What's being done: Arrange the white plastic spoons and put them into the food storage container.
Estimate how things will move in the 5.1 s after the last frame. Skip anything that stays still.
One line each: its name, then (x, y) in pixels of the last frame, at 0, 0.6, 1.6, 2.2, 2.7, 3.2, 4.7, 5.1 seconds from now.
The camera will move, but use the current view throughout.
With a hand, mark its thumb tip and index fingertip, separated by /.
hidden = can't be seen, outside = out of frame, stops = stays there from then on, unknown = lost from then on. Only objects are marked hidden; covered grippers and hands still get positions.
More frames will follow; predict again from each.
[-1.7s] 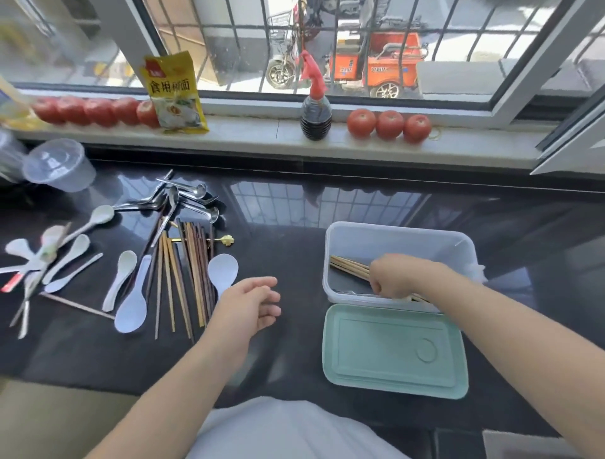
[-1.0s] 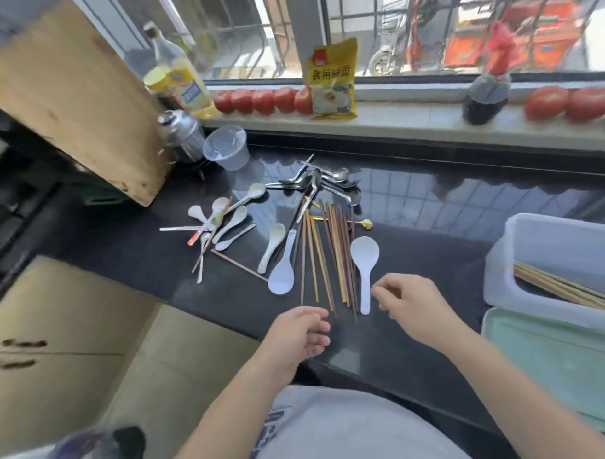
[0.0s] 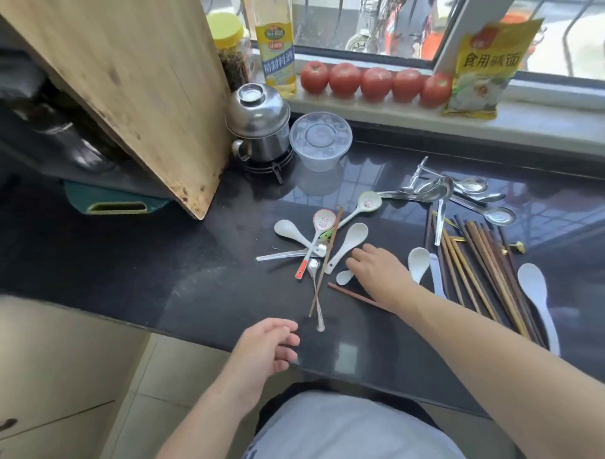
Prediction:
small white plastic spoon: (351, 273) (401, 280) (376, 227) (430, 267) (425, 267) (392, 275) (376, 219) (383, 229)
white plastic soup spoon: (295, 235) (307, 245) (249, 267) (335, 272) (341, 291) (370, 278) (289, 301) (309, 297)
white plastic soup spoon: (418, 265) (418, 265) (418, 265) (415, 275) (415, 267) (376, 288) (289, 299) (310, 295)
white plastic soup spoon: hidden hidden hidden hidden hidden (431, 264) (291, 295) (311, 291)
white plastic soup spoon: (348, 245) (348, 245) (348, 245) (348, 245) (348, 245) (348, 245) (347, 244) (359, 266)
left hand: (283, 335)/(297, 331) (299, 226)/(300, 222) (249, 272)/(255, 258) (346, 282)/(346, 282) (353, 297)/(360, 287) (382, 297)/(403, 281) (298, 281)/(305, 286) (316, 279)/(319, 286)
right hand: (380, 288)/(367, 280) (404, 293)/(395, 300) (367, 233)/(376, 237) (422, 273)/(429, 284) (417, 277)/(429, 284) (372, 280)/(384, 303) (366, 226)/(375, 232) (379, 237)/(384, 253)

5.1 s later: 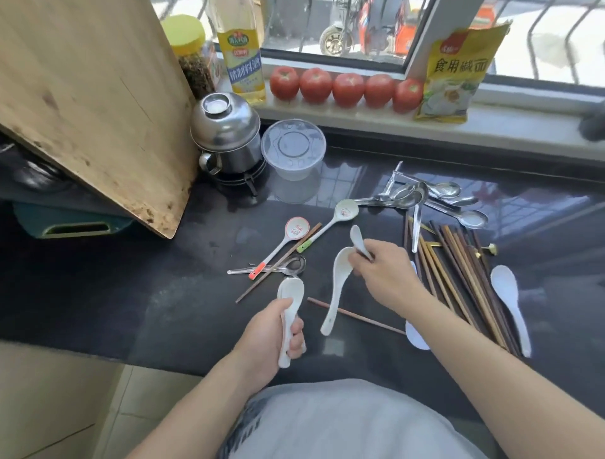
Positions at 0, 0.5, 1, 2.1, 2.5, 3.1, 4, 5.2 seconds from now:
small white plastic spoon: (360, 244) (509, 306) outside outside outside outside outside outside
white plastic soup spoon: (288, 318) (445, 346) outside outside outside outside outside outside
white plastic soup spoon: (289, 316) (450, 346) outside outside outside outside outside outside
white plastic soup spoon: (290, 314) (449, 344) outside outside outside outside outside hidden
white plastic soup spoon: (337, 287) (487, 345) outside outside outside outside hidden hidden
left hand: (294, 301)/(298, 307) (467, 340)/(466, 343) outside outside outside outside outside outside
right hand: (356, 254)/(362, 270) (480, 313)/(503, 330) outside outside outside outside outside outside

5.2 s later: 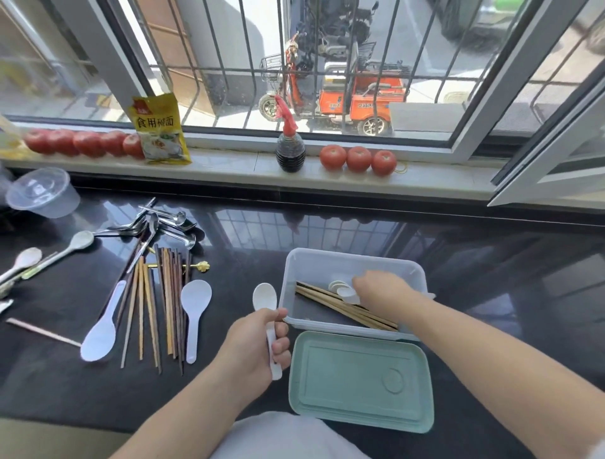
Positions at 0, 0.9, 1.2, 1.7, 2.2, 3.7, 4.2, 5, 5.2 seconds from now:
small white plastic spoon: (348, 292) (338, 275) (352, 261) (350, 290) (316, 310) hidden hidden hidden hidden
white plastic soup spoon: (269, 326) (288, 303) (339, 268) (344, 290) hidden hidden hidden hidden hidden
red-handled white spoon: (18, 265) (18, 265) (18, 265) (18, 265) (18, 265) (18, 265) (20, 269) outside outside
left hand: (281, 318)/(287, 314) (289, 291)/(310, 289) (294, 291)/(298, 286) (279, 311)/(287, 306) (267, 308)/(273, 305) outside outside outside outside
right hand: (372, 289)/(366, 292) (319, 287)/(325, 303) (350, 275)/(364, 287) (363, 293)/(371, 297) (327, 309)/(340, 307) (44, 334)/(31, 347) outside (17, 280)/(14, 289) (49, 245)/(68, 252)

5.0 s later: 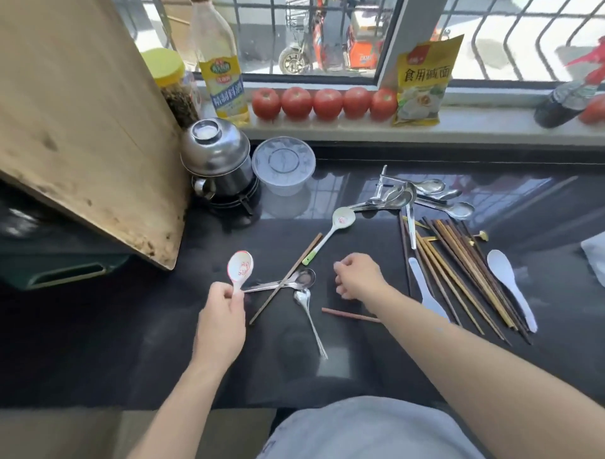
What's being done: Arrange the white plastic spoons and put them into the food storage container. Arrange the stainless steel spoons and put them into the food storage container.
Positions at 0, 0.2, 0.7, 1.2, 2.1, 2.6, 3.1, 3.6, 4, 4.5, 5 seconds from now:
red-handled white spoon: (237, 284) (228, 289) (317, 271) (577, 286) outside outside outside outside outside hidden hidden
green-handled white spoon: (329, 235) (329, 235) (412, 304) outside outside outside hidden hidden hidden hidden hidden
slim steel teaspoon: (311, 322) (311, 322) (311, 322) (311, 322) (311, 322) (311, 322) (311, 322) (311, 322) (311, 322) (311, 322) (307, 301)
left hand: (235, 287)/(238, 301) (228, 295)/(231, 319) (317, 274)/(328, 289) (586, 290)/(587, 306) outside outside outside outside outside (434, 359)/(440, 357) (308, 313)/(300, 317)
right hand: (340, 267)/(338, 276) (331, 226)/(339, 233) (413, 294)/(412, 308) outside outside outside outside outside outside (495, 322)/(508, 341) (393, 349)/(394, 365)

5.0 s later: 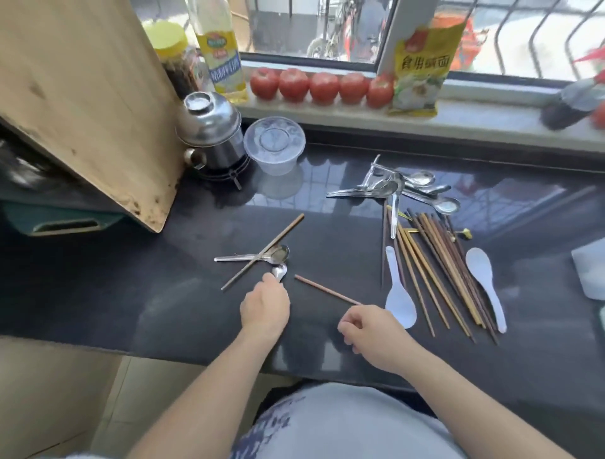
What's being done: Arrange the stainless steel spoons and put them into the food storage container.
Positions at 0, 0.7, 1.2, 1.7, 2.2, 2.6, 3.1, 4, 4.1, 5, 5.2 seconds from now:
slim steel teaspoon: (279, 274) (219, 301) (311, 283) (324, 296) (287, 262) (288, 241) (348, 266) (290, 256) (289, 252) (338, 255) (333, 253)
steel soup spoon: (255, 256) (274, 257) (368, 290) (320, 307) (286, 271) (289, 242) (350, 264) (291, 256) (291, 251) (342, 253) (336, 252)
steel soup spoon: (370, 173) (370, 173) (370, 173) (370, 173) (370, 173) (354, 185) (356, 257) (296, 248) (295, 243) (345, 251) (340, 250)
steel soup spoon: (364, 191) (364, 191) (364, 191) (364, 191) (364, 191) (364, 191) (364, 191) (364, 188) (363, 190) (356, 237) (344, 257)
left hand: (277, 285)/(270, 289) (216, 310)/(232, 316) (319, 278)/(331, 285) (327, 292)/(335, 308) (291, 266)/(300, 272) (284, 242)/(290, 258) (340, 264)/(352, 254) (288, 261)/(287, 278) (287, 257)/(291, 273) (334, 255)/(330, 273) (324, 254)/(333, 242)
right hand: (346, 325)/(344, 339) (308, 251)/(307, 253) (409, 262)/(398, 262) (353, 275)/(332, 270) (349, 195)/(348, 205) (358, 202)/(352, 201) (376, 247)/(368, 258) (390, 181)/(400, 188) (392, 189)/(396, 193) (361, 225)/(374, 237) (365, 227)/(374, 241)

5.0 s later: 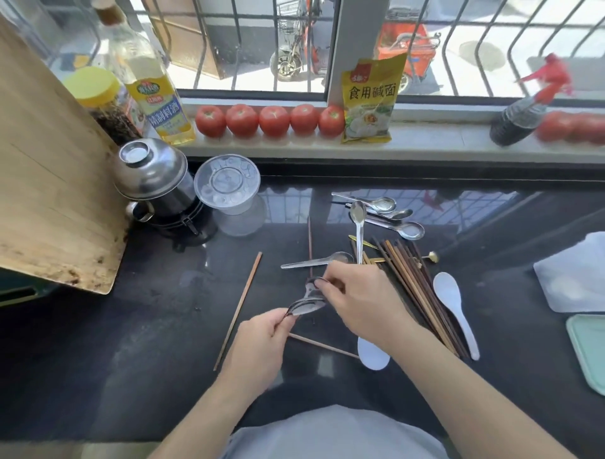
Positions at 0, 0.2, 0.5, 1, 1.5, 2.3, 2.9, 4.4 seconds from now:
slim steel teaspoon: (298, 309) (292, 309) (294, 325) (266, 318) (295, 311) (263, 322) (274, 293) (264, 289)
steel soup spoon: (302, 307) (296, 307) (298, 323) (270, 313) (300, 309) (263, 322) (278, 304) (263, 295)
steel soup spoon: (305, 305) (299, 306) (301, 321) (272, 309) (304, 307) (265, 317) (278, 304) (265, 290)
steel soup spoon: (314, 292) (303, 315) (300, 309) (275, 304) (306, 306) (265, 314) (277, 304) (263, 295)
steel soup spoon: (320, 261) (320, 261) (320, 261) (317, 261) (304, 284) (266, 311) (278, 300) (267, 286)
long steel spoon: (359, 230) (359, 230) (359, 230) (359, 230) (359, 230) (359, 233) (312, 247) (268, 285)
left hand: (293, 313)/(290, 334) (282, 314)/(291, 298) (286, 329)/(308, 326) (263, 325)/(279, 333) (274, 326)/(285, 302) (262, 331)/(270, 339) (278, 286)/(297, 282) (269, 290)/(279, 291)
right hand: (317, 279)/(332, 291) (321, 280)/(333, 295) (313, 301)/(304, 308) (349, 262)/(351, 263) (337, 283)/(339, 288) (360, 238)/(370, 244) (318, 265)/(324, 272) (392, 195)/(393, 196)

